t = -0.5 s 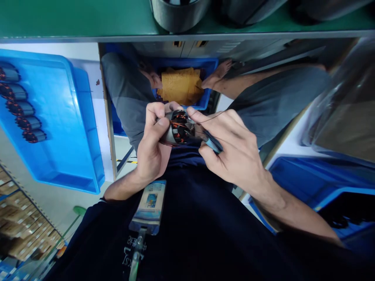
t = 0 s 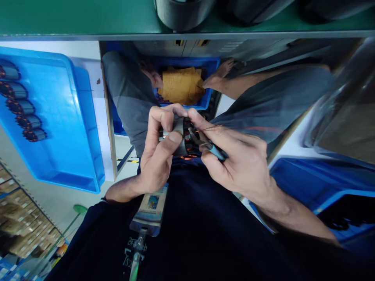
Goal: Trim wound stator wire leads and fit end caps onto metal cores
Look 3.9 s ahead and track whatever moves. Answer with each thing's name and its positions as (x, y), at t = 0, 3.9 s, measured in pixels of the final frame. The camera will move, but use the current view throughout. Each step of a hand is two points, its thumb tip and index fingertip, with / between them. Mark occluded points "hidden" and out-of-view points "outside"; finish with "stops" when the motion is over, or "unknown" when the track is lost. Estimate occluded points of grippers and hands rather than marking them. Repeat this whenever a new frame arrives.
left hand: (180, 130)/(170, 136) (263, 210)/(338, 210)
right hand: (203, 145)/(184, 111) outside

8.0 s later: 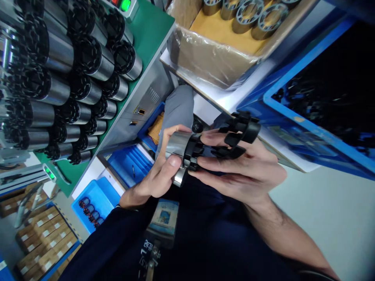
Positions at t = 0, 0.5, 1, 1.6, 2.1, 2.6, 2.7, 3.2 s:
cylindrical metal core: (179, 146) (182, 145) (170, 127) (164, 127) (168, 129) (171, 130) (171, 130) (174, 131)
cylindrical metal core: (179, 176) (181, 174) (175, 157) (168, 155) (171, 157) (175, 158) (175, 156) (177, 155)
black plastic end cap: (195, 151) (193, 150) (185, 127) (176, 126) (180, 129) (183, 130) stops
black plastic end cap: (240, 133) (219, 129) (192, 160) (180, 157) (179, 156) (183, 159) (184, 157) (186, 156)
left hand: (177, 158)/(190, 134) (178, 144)/(193, 132) (150, 116)/(182, 119) (153, 115)/(180, 133) unknown
right hand: (189, 166)/(199, 156) (189, 166)/(195, 147) (201, 156)/(195, 149) (181, 174)/(179, 150) (171, 173)/(178, 142) (173, 171)/(180, 147) (177, 171)/(179, 146) (179, 170)/(184, 146)

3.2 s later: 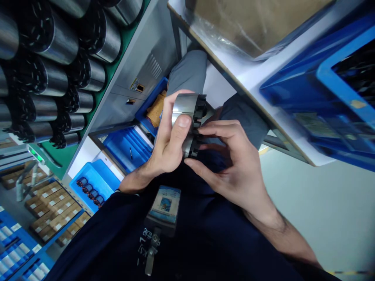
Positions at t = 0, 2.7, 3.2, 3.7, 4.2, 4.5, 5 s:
cylindrical metal core: (185, 112) (183, 114) (190, 120) (213, 142) hidden outside (71, 110)
cylindrical metal core: (187, 146) (182, 148) (186, 156) (205, 178) (182, 178) (168, 178) (128, 179)
black plastic end cap: (201, 113) (198, 115) (205, 121) (225, 144) (188, 134) (164, 127) (82, 105)
black plastic end cap: (196, 146) (196, 150) (196, 159) (217, 176) (197, 176) (184, 176) (146, 175)
left hand: (187, 107)/(194, 97) (173, 101)/(202, 121) (183, 113)/(199, 114) (212, 150)/(218, 115) unknown
right hand: (185, 162)/(196, 133) (195, 163)/(200, 143) (191, 169)/(198, 148) unknown

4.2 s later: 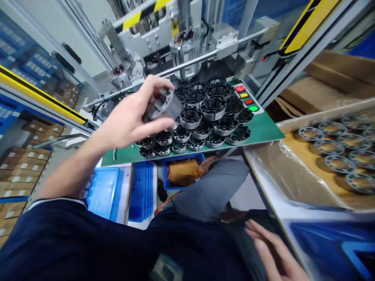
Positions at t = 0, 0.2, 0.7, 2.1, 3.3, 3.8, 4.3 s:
cylindrical metal core: (164, 108) (166, 94) (233, 177) (223, 212) hidden (236, 216) (237, 217)
cylindrical metal core: (246, 245) (242, 237) (232, 219) (218, 231) hidden (226, 243) (228, 233)
black plastic end cap: (266, 222) (259, 209) (244, 182) hidden hidden (227, 205) (226, 207)
black plastic end cap: (261, 252) (258, 244) (251, 226) hidden hidden hidden hidden
black plastic end cap: hidden hidden hidden hidden (275, 247) (271, 235) (270, 234)
black plastic end cap: hidden hidden hidden hidden (302, 242) (300, 240) (307, 259)
left hand: (163, 110)/(166, 97) (147, 66)/(163, 86) (244, 175)/(268, 198) (219, 200)/(231, 218) unknown

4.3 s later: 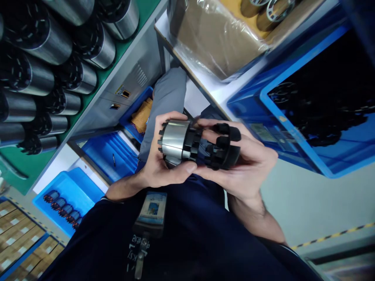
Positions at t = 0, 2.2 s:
cylindrical metal core: (175, 140) (151, 112)
cylindrical metal core: (172, 161) (171, 147)
black plastic end cap: (192, 144) (167, 107)
black plastic end cap: (226, 145) (185, 147)
left hand: (185, 161)/(173, 135) (132, 123)/(158, 112)
right hand: (183, 166)/(199, 138) (168, 171)/(189, 136)

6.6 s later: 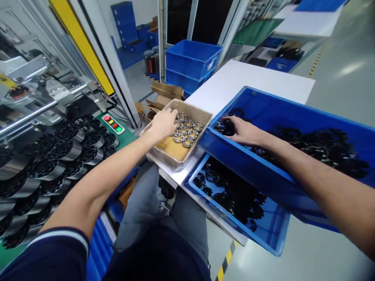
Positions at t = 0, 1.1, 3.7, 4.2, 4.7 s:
cylindrical metal core: hidden hidden (137, 215) (131, 212) (124, 209)
cylindrical metal core: hidden hidden (134, 241) (131, 237) (129, 233)
black plastic end cap: hidden hidden (146, 219) (146, 224) (134, 211)
right hand: (216, 135)/(221, 122) (232, 121)/(235, 111) (143, 236)/(146, 206) (135, 242)/(146, 209) (150, 239)/(149, 226)

